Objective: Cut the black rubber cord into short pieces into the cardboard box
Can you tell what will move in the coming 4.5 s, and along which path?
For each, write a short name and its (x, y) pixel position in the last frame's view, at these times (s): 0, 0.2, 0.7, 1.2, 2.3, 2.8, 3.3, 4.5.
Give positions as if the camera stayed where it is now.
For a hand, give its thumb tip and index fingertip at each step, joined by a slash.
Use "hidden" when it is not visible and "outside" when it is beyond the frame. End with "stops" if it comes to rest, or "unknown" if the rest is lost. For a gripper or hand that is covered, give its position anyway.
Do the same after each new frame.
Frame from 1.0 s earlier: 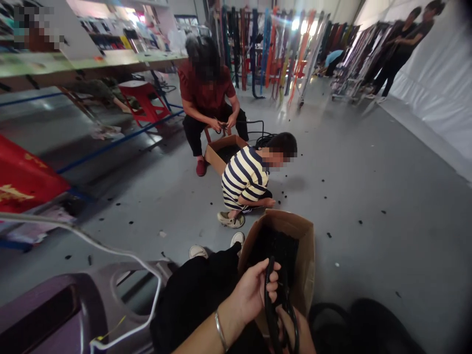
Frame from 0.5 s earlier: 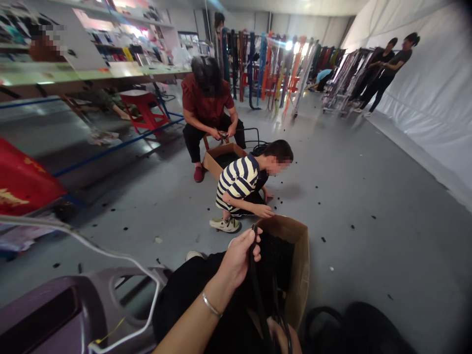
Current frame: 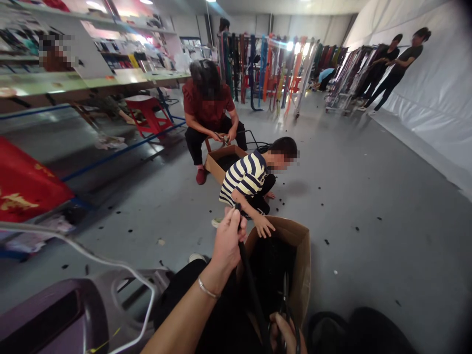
black-handled scissors: (282, 315) (283, 312) (288, 298) (285, 285) (283, 284) (284, 285) (285, 289) (282, 295)
long black rubber cord: (246, 264) (248, 285) (249, 297) (253, 295) (252, 297) (253, 298) (252, 300) (254, 310)
left hand: (244, 210)/(248, 211) (264, 228)/(264, 238) (267, 249)/(268, 256) (270, 250)/(274, 254) (272, 251)/(275, 252) (274, 253)/(276, 252) (275, 256)/(278, 256) (276, 265)/(272, 269)

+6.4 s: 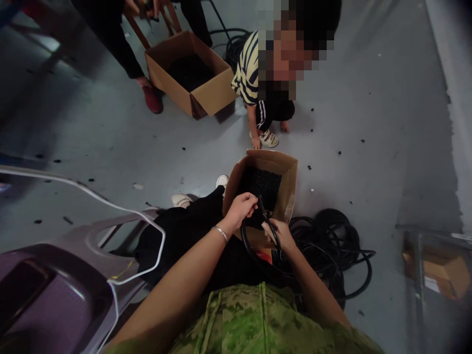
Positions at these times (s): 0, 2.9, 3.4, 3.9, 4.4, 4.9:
long black rubber cord: (244, 233) hidden hidden hidden (252, 237) (251, 250)
left hand: (258, 200)/(257, 202) (275, 207)/(272, 211) (269, 206)/(268, 206) (267, 205)/(267, 204) (254, 196)/(259, 193) (257, 200)/(261, 200)

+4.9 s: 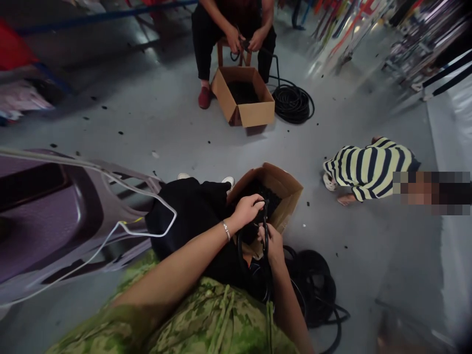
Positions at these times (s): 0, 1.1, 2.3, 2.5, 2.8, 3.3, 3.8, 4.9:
black-handled scissors: (265, 224) (260, 230) (259, 236) (259, 237) (267, 234) (271, 231) (270, 232) (265, 231)
left hand: (263, 203)/(265, 205) (261, 213)/(261, 216) (257, 212)/(257, 216) (258, 211)/(258, 215) (261, 208)/(261, 211) (264, 207)/(263, 211) (264, 209)/(263, 212) (261, 208)/(259, 211)
right hand: (260, 228)/(257, 226) (256, 228)/(256, 241) (253, 233)/(252, 245) (254, 234)/(253, 245) (264, 233)/(259, 237) (267, 233)/(265, 242) (265, 233)/(267, 245) (259, 230)/(260, 242)

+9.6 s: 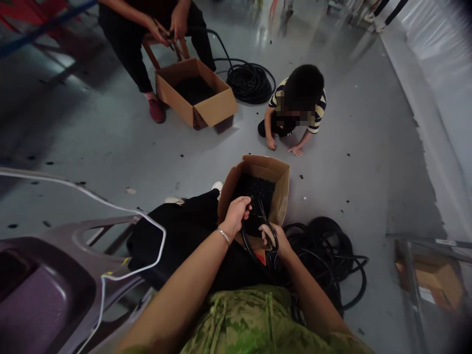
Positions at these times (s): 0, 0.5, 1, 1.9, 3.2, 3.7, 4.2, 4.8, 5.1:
left hand: (252, 198)/(252, 200) (254, 198)/(253, 203) (254, 200)/(253, 205) (253, 202)/(250, 207) (255, 205)/(252, 208) (257, 205)/(253, 209) (253, 209)/(251, 211) (256, 204)/(255, 205) (259, 203)/(256, 208)
right hand: (262, 225)/(260, 231) (261, 224)/(263, 230) (260, 224)/(266, 233) (255, 226)/(261, 235) (257, 219)/(255, 225) (257, 221)/(259, 231) (254, 228)/(260, 241) (263, 224)/(258, 231) (263, 224)/(261, 231)

